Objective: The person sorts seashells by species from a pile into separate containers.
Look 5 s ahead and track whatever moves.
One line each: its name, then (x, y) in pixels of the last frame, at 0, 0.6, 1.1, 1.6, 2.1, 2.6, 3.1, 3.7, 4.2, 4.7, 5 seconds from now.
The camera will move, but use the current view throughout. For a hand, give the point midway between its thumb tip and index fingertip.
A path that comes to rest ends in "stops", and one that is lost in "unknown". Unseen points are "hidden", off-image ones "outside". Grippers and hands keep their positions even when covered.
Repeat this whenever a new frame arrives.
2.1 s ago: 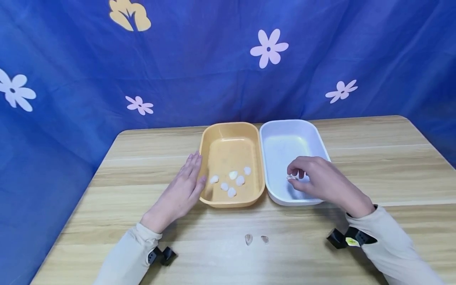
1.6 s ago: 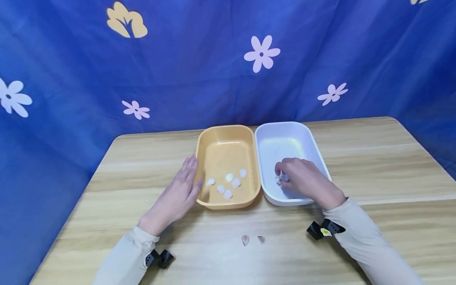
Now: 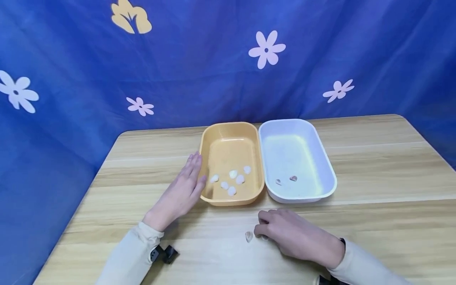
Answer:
small brown seashell: (265, 237) (266, 237) (267, 237) (268, 238) (269, 238) (266, 235) (276, 212) (295, 178) (296, 171) (290, 171) (290, 171)
right hand: (253, 240) (251, 237) (257, 239) (258, 239) (260, 240) (257, 239) (266, 214) (286, 180) (285, 171) (285, 174) (258, 219)

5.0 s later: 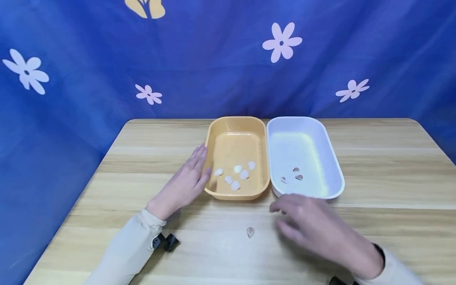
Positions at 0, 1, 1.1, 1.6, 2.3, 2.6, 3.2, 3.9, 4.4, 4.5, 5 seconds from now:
teardrop-shaped brown and cream seashell: (250, 232) (252, 233) (253, 234) (252, 239) (256, 244) (258, 245) (260, 245) (262, 245) (261, 243) (261, 244) (263, 239)
right hand: (262, 215) (238, 235) (238, 235) (241, 244) (245, 247) (245, 244) (245, 247) (252, 246) (250, 247) (251, 248) (252, 242)

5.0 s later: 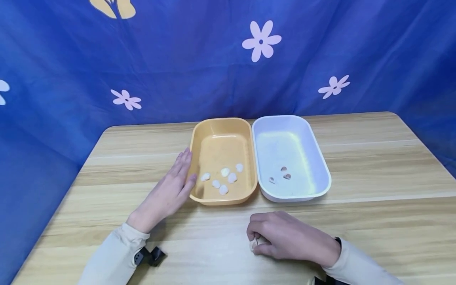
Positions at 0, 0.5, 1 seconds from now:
teardrop-shaped brown and cream seashell: (254, 245) (269, 204) (278, 169)
right hand: (243, 249) (257, 207) (265, 170)

